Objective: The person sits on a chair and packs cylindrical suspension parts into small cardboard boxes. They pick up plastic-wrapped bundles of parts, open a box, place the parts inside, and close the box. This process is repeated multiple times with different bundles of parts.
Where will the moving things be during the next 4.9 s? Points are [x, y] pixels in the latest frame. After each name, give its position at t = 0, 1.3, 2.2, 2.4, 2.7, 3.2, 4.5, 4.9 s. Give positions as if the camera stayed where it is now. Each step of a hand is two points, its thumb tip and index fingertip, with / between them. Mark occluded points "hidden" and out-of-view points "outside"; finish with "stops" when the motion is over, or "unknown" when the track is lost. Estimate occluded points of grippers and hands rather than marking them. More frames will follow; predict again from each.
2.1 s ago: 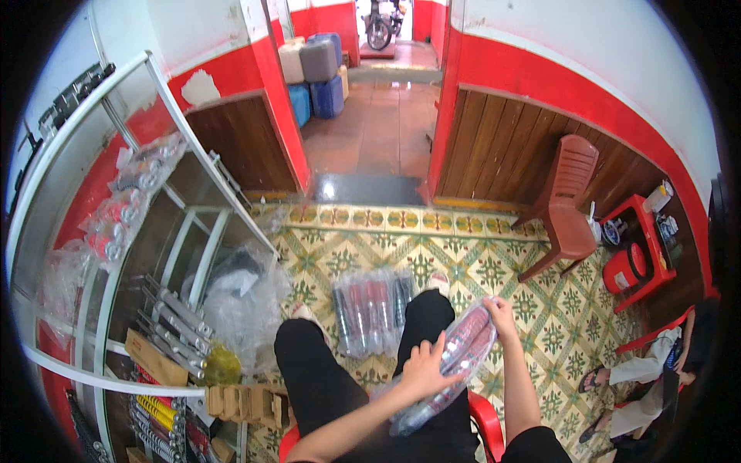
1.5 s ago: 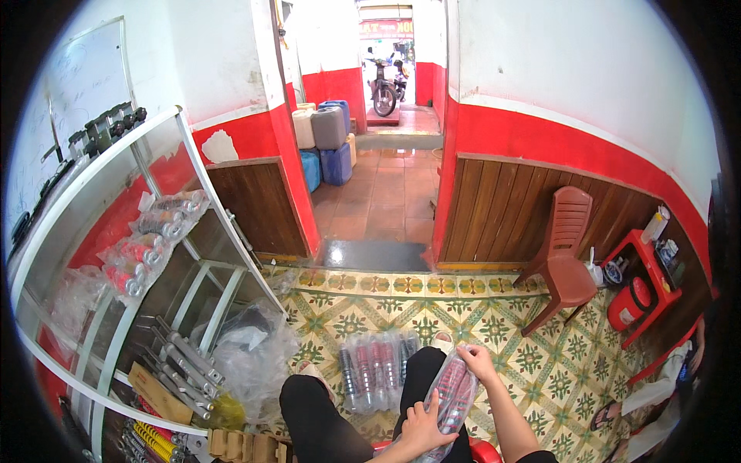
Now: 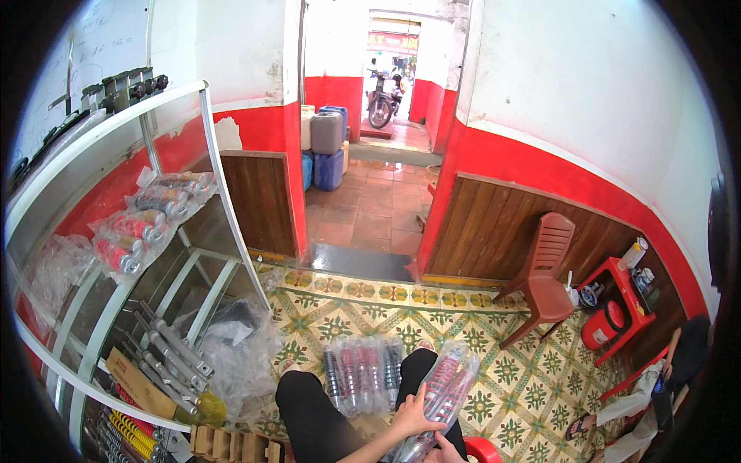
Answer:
plastic-wrapped red shock absorber: [441, 414] [437, 417] [450, 414] [462, 401] [455, 343] [382, 339] [392, 376] [378, 367]
plastic-wrapped red shock absorber: [427, 400] [404, 394] [381, 383] [378, 382] [372, 384] [353, 380] [357, 392] [368, 384]
left hand: [443, 426]/[421, 384] [410, 401]/[412, 398] [382, 382]/[391, 381] [378, 383]/[385, 381] [369, 384]/[379, 383] [348, 385]/[356, 383] [352, 390]/[360, 389] [371, 388]/[381, 389]
right hand: [438, 432]/[409, 442] [431, 437]/[414, 438] [452, 434]/[441, 441] [472, 421]/[460, 427] [470, 372]/[464, 378] [386, 349]/[388, 360] [389, 398]/[394, 400] [374, 364]/[381, 364]

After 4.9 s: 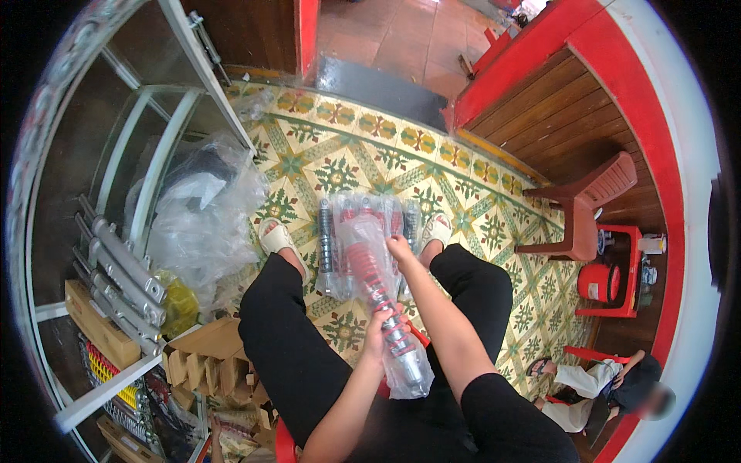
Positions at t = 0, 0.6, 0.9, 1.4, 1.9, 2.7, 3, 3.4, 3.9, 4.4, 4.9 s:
plastic-wrapped red shock absorber: [383, 303] [395, 299] [402, 290] [393, 251] [415, 240] [408, 249] stops
long brown cardboard box: [255, 382] [255, 382] [255, 382] [255, 382] [255, 382] [255, 382] [255, 382] [255, 382] [255, 382] [255, 382] [243, 421]
left hand: [387, 311]/[398, 309] [392, 304]/[410, 297] [398, 303]/[404, 282] [403, 294]/[379, 273] [416, 315]/[404, 292] [414, 319]/[398, 295] [416, 316]/[402, 293] [412, 312]/[402, 292] [231, 392]/[218, 389] [264, 404]/[258, 403] [221, 440]/[216, 436]
right hand: [382, 240]/[389, 236] [410, 352]/[411, 329] [396, 342]/[403, 319] [386, 273]/[387, 275] [409, 268]/[420, 264] [399, 274]/[404, 268] [384, 224]/[383, 210] [413, 252]/[412, 243] [392, 250]/[387, 244] [389, 256]/[385, 248] [384, 264]/[379, 253]

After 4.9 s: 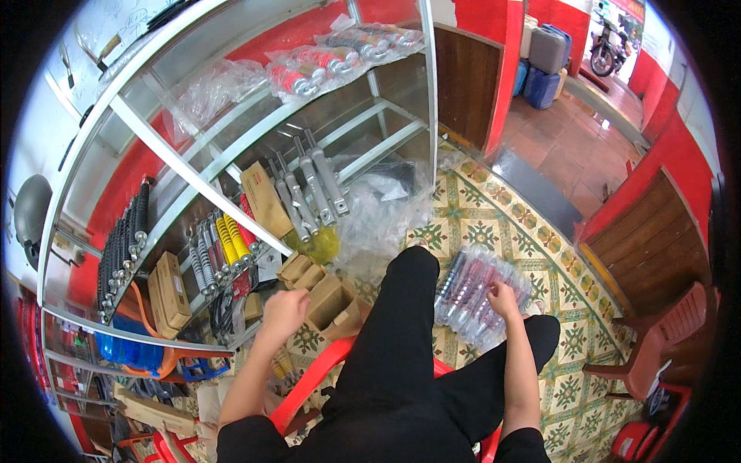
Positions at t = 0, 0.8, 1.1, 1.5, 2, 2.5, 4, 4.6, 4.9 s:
long brown cardboard box: [333, 306] [464, 277] [497, 286] [491, 284] [469, 277] [474, 260] [500, 264] [519, 283] [505, 258]
left hand: [307, 301]/[304, 299] [506, 257]/[516, 249] [541, 251]/[545, 242] [517, 273]/[521, 229] [480, 260]/[484, 232] [466, 246]/[461, 250] [497, 241]/[492, 251] [498, 280]/[509, 249] [487, 251]/[487, 230]
right hand: [490, 293]/[490, 285] [473, 297]/[497, 254] [476, 297]/[507, 252] [502, 277]/[515, 263] [492, 284]/[506, 265] [486, 287]/[499, 266] [507, 286]/[521, 271] [500, 292]/[517, 273] [505, 265]/[517, 257]

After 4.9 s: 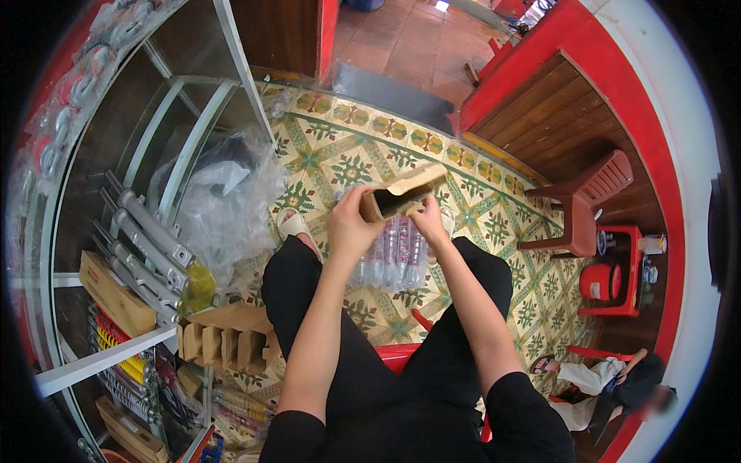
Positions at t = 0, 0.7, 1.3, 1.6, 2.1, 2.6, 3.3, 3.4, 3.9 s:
plastic-wrapped red shock absorber: [416, 247] [418, 248] [413, 254] [411, 249] [402, 251] [408, 197] [419, 329] [415, 324] [425, 332]
long brown cardboard box: [399, 199] [349, 174] [355, 199] [359, 196] [359, 179] [302, 192] [402, 237] [410, 236] [418, 236]
left hand: [383, 218]/[373, 192] [363, 202]/[341, 191] [363, 226]/[332, 201] [365, 222]/[337, 200] [366, 203]/[344, 190] [312, 200]/[291, 198] [402, 256]/[385, 237] [405, 256]/[390, 234] [414, 257]/[399, 234]
right hand: [403, 207]/[412, 190] [405, 273]/[416, 273] [402, 279]/[416, 278] [400, 275]/[413, 275] [387, 280]/[399, 279] [391, 260]/[403, 243] [466, 364]/[472, 348] [465, 361]/[472, 344] [418, 362]/[437, 319]

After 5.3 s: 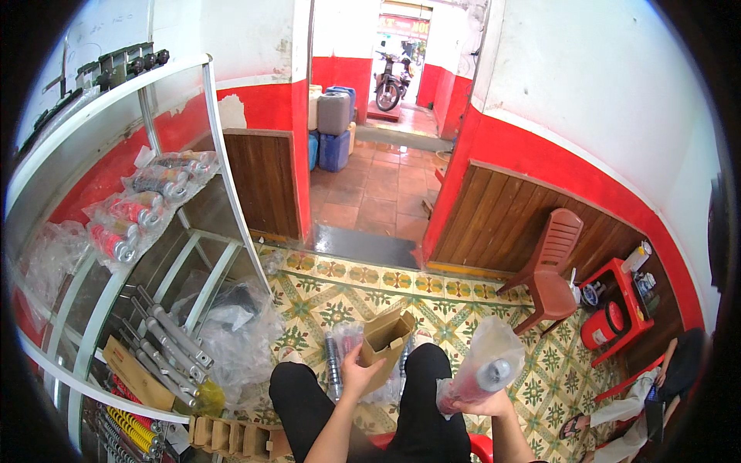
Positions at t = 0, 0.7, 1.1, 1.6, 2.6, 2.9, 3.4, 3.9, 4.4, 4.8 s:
plastic-wrapped red shock absorber: [477, 376] [496, 377] [493, 380] [499, 379] [482, 377] [482, 374] [492, 372] [512, 350] [488, 312] [421, 338]
long brown cardboard box: [386, 345] [385, 343] [385, 345] [380, 345] [394, 349] [394, 348] [394, 351] [400, 352] [404, 364] [391, 363]
left hand: [383, 361]/[367, 345] [384, 360]/[367, 343] [383, 360]/[367, 344] [380, 361]/[365, 345] [389, 364]/[375, 344] [392, 365]/[375, 347] [394, 366]/[377, 347] [397, 367]/[381, 349] [407, 371]/[392, 353] [405, 368]/[385, 349]
right hand: [453, 409]/[458, 378] [504, 382]/[512, 338] [505, 368]/[510, 339] [508, 371]/[510, 339] [500, 349]/[502, 355] [502, 345]/[506, 345] [516, 364]/[528, 339] [556, 310]/[564, 303] [538, 264]/[547, 262] [437, 309]/[449, 306]

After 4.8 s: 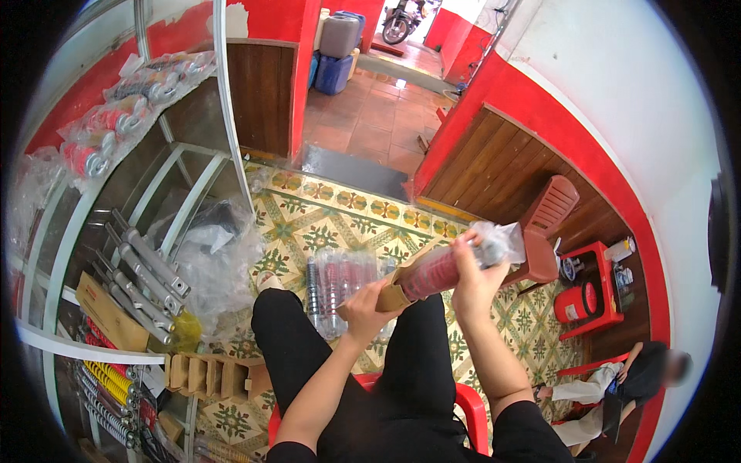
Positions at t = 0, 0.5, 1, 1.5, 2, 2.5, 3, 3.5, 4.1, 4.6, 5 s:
plastic-wrapped red shock absorber: [438, 271] [422, 275] [455, 277] [303, 314] [289, 332] [247, 305] hidden hidden hidden hidden hidden
long brown cardboard box: [388, 296] [386, 302] [341, 288] [302, 311] [288, 292] [269, 275] [295, 301] [277, 329] [243, 308] [251, 295] [254, 298]
left hand: [402, 304]/[384, 280] [412, 305]/[387, 278] [379, 301]/[325, 264] [337, 336]/[272, 300] [310, 340]/[266, 308] [324, 345]/[292, 307] [300, 349]/[298, 311] [276, 323]/[290, 316] [263, 320]/[273, 314] [267, 312]/[276, 307] [271, 314]/[281, 308]
right hand: [459, 241]/[472, 240] [416, 258]/[426, 253] [454, 283]/[464, 195] [300, 338]/[311, 296] [302, 378]/[316, 318] [296, 399]/[296, 308] [474, 236]/[478, 209] [378, 219]/[374, 221] [359, 322]/[370, 323] [363, 331]/[375, 328] [362, 334]/[376, 330]

